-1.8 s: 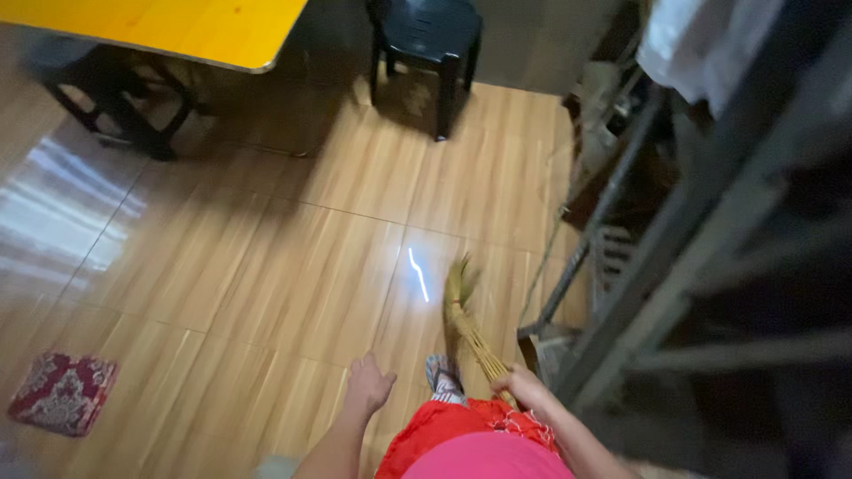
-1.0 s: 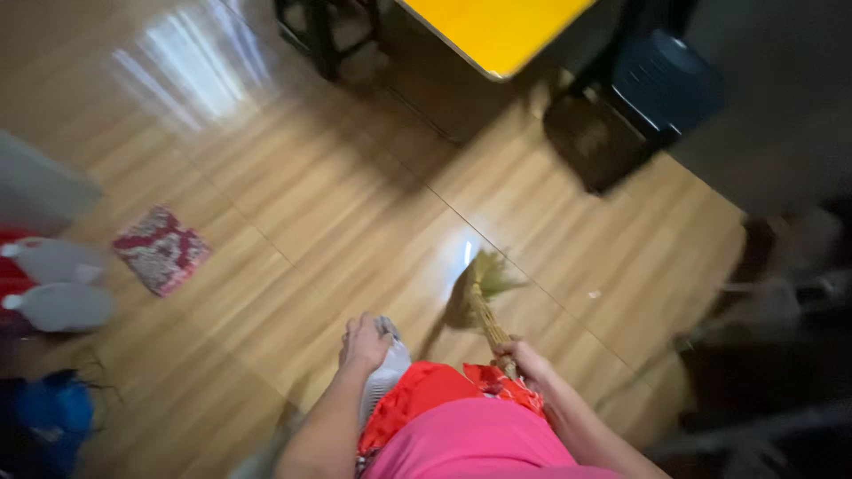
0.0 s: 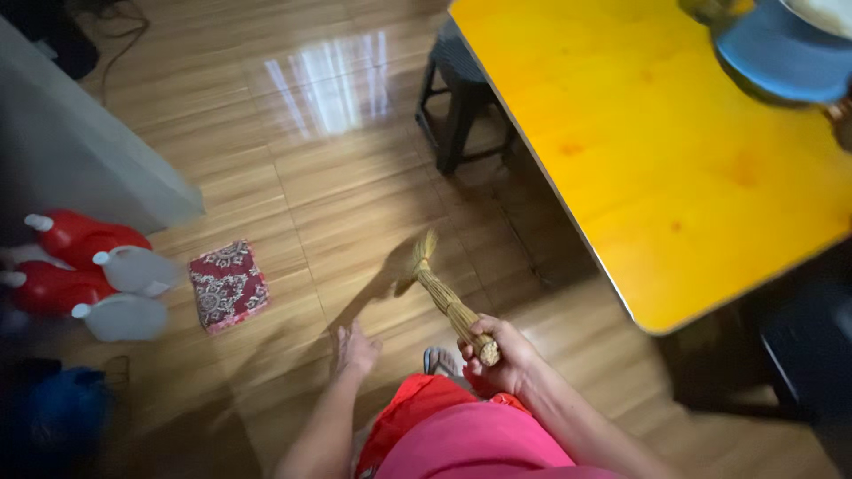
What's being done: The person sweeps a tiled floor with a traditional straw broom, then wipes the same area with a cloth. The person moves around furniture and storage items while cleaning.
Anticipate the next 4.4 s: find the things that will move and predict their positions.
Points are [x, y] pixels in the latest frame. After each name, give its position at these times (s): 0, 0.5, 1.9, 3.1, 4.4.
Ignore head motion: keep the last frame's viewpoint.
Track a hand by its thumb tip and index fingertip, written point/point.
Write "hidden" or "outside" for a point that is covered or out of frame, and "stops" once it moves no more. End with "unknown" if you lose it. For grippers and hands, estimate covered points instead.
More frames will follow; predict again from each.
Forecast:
straw broom: [445, 295] [410, 225] [302, 68] [404, 66] [414, 64]
left hand: [380, 341]/[353, 315] [352, 305]/[322, 291] [286, 156]/[272, 151] [297, 129]/[290, 130] [304, 101]/[293, 107]
right hand: [474, 327]/[466, 321] [438, 250]/[437, 248] [329, 89]/[336, 89] [404, 109]/[414, 104] [420, 84]/[416, 87]

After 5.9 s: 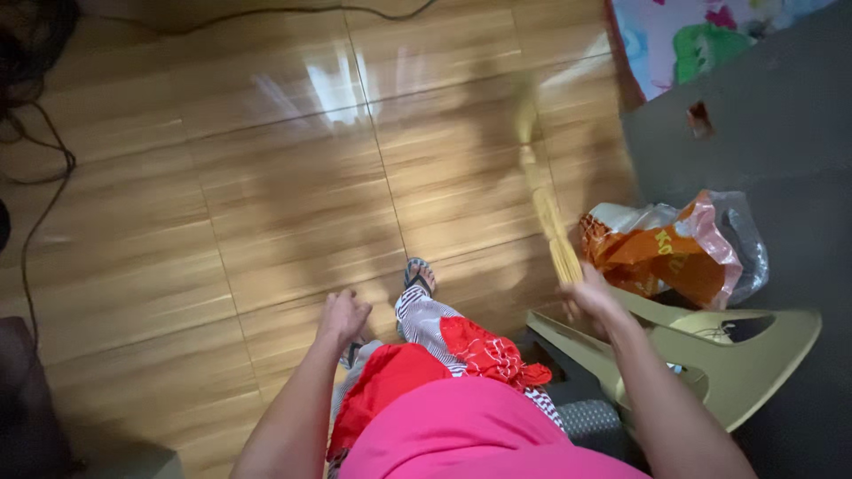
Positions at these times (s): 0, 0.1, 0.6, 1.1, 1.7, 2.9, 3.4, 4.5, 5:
straw broom: [542, 197] [546, 200] [407, 267] [455, 181] [348, 265] [163, 169] [134, 233] [166, 208] [223, 305]
left hand: [366, 305]/[350, 293] [368, 312]/[349, 300] [374, 293]/[358, 281] [374, 309]/[355, 298] [321, 350]/[283, 347] [252, 381]/[212, 421] [244, 335]/[237, 387] [255, 278]/[248, 332] [331, 359]/[340, 409]
right hand: [559, 290]/[566, 271] [551, 274]/[554, 269] [515, 336]/[504, 298] [482, 258]/[483, 241] [470, 290]/[448, 256] [248, 167]/[239, 149] [112, 107]/[90, 108] [143, 78]/[149, 80] [257, 284]/[268, 285]

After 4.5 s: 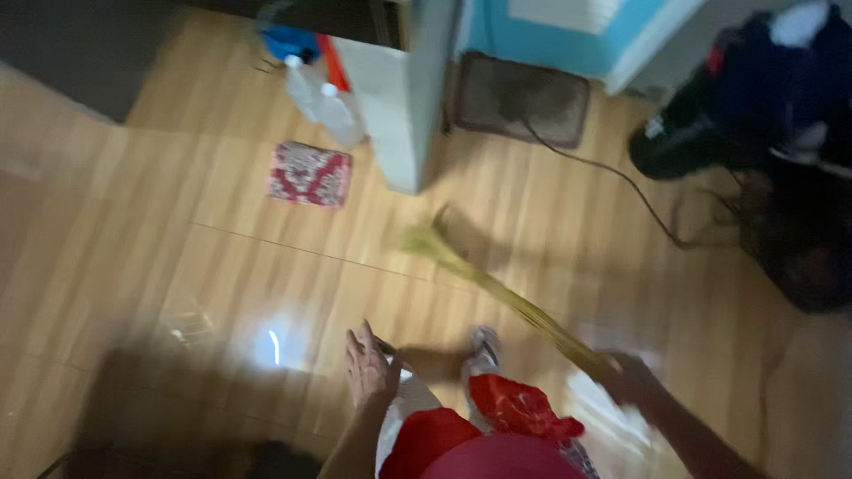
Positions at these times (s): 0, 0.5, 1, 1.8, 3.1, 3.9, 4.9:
straw broom: [495, 289] [394, 319] [248, 265] [244, 198] [112, 176] [147, 206] [93, 247]
left hand: [402, 355]/[361, 321] [301, 388]/[253, 369] [245, 376]/[196, 364] [200, 296]/[154, 290] [165, 234]/[133, 227] [168, 250]/[145, 245] [140, 346]/[113, 359]
right hand: [591, 365]/[589, 358] [396, 366]/[390, 367] [333, 349]/[334, 332] [300, 280]/[308, 251] [189, 199]/[203, 197] [205, 217]/[214, 218] [160, 247]/[167, 240]

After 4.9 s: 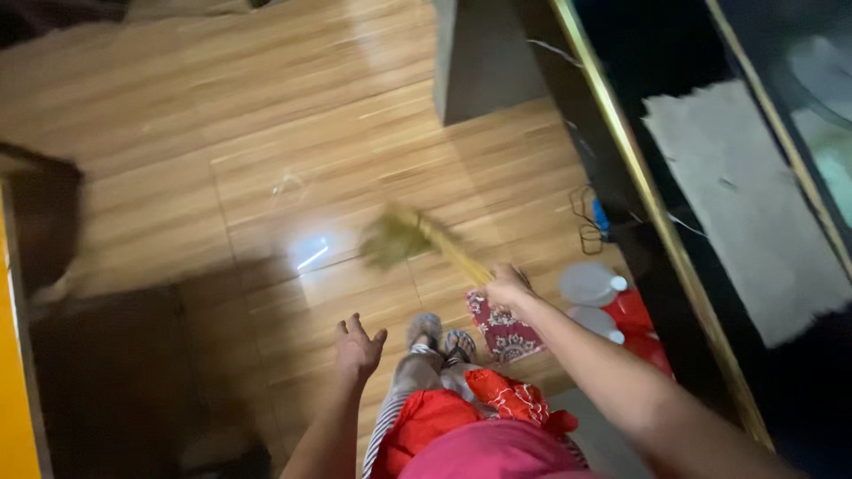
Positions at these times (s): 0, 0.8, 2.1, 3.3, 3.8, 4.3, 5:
straw broom: [437, 239] [324, 266] [323, 55] [203, 25] [196, 4] outside outside
left hand: [383, 330]/[352, 311] [273, 304]/[247, 291] [234, 161]/[210, 153] [199, 78]/[185, 73] [177, 77]/[159, 77] [205, 48]/[195, 45] [225, 34]/[217, 33]
right hand: [478, 291]/[484, 288] [373, 281]/[373, 287] [323, 108]/[334, 101] [229, 67]/[242, 65] [209, 33]/[212, 43] [239, 22]/[237, 27] [295, 5]/[313, 15]

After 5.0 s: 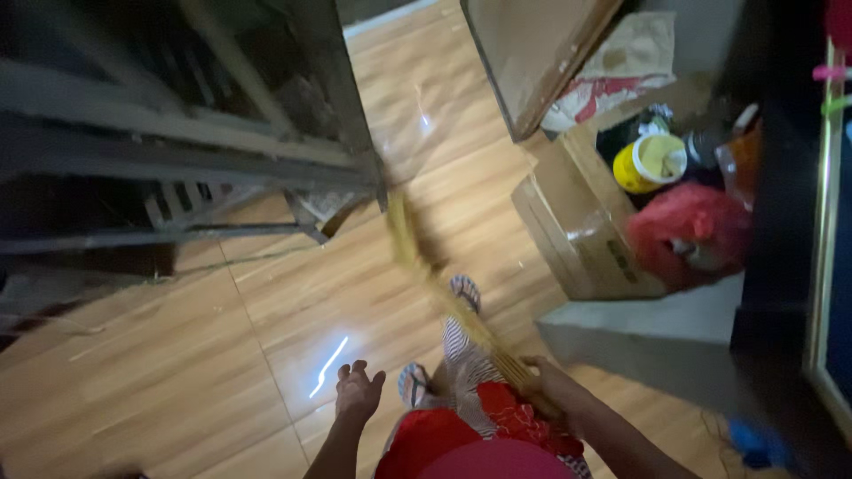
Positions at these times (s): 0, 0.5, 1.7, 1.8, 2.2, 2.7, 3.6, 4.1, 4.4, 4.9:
straw broom: [453, 303] [483, 164] [458, 121] [452, 143] [454, 74] [466, 88] [436, 47] outside outside [430, 51]
left hand: [381, 376]/[362, 364] [408, 286]/[389, 279] [430, 171]/[404, 156] [430, 150]/[394, 126] [440, 106]/[398, 84] [434, 87]/[391, 72] [430, 87]/[390, 75] [425, 88]/[385, 79] [429, 89]/[391, 77] [423, 109]/[388, 101]
right hand: [519, 386]/[521, 369] [534, 235]/[536, 218] [542, 187]/[531, 168] [534, 180]/[520, 168] [491, 121]/[489, 111] [528, 90]/[521, 94] [485, 34]/[478, 47] [484, 35]/[483, 28] [486, 36]/[492, 27] [502, 74]/[495, 71]

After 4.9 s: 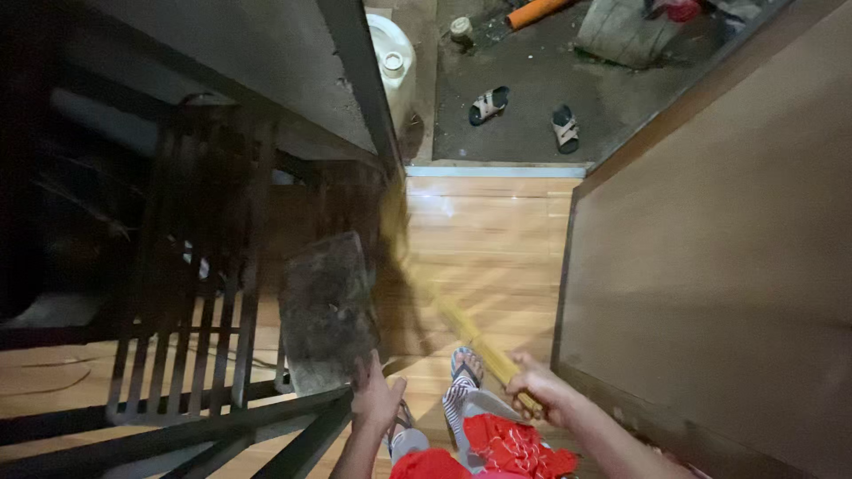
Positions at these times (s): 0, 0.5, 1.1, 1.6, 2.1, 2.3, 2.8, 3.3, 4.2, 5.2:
straw broom: [442, 306] [493, 269] [530, 352] [518, 224] [499, 248] [482, 234] [445, 181] [487, 206] [614, 394] outside
left hand: [402, 381]/[369, 350] [410, 375]/[376, 343] [434, 330]/[411, 296] [416, 295]/[396, 259] [420, 279]/[401, 248] [424, 256]/[401, 231] [466, 188]/[477, 201] [510, 255]/[508, 240] [579, 383]/[596, 369] outside
right hand: [510, 390]/[510, 361] [526, 352]/[528, 333] [565, 381]/[548, 383] [524, 347]/[542, 324] [507, 343]/[516, 318] [519, 384]/[535, 341] [585, 409]/[598, 377] [524, 281]/[540, 242] [584, 409]/[554, 398] outside

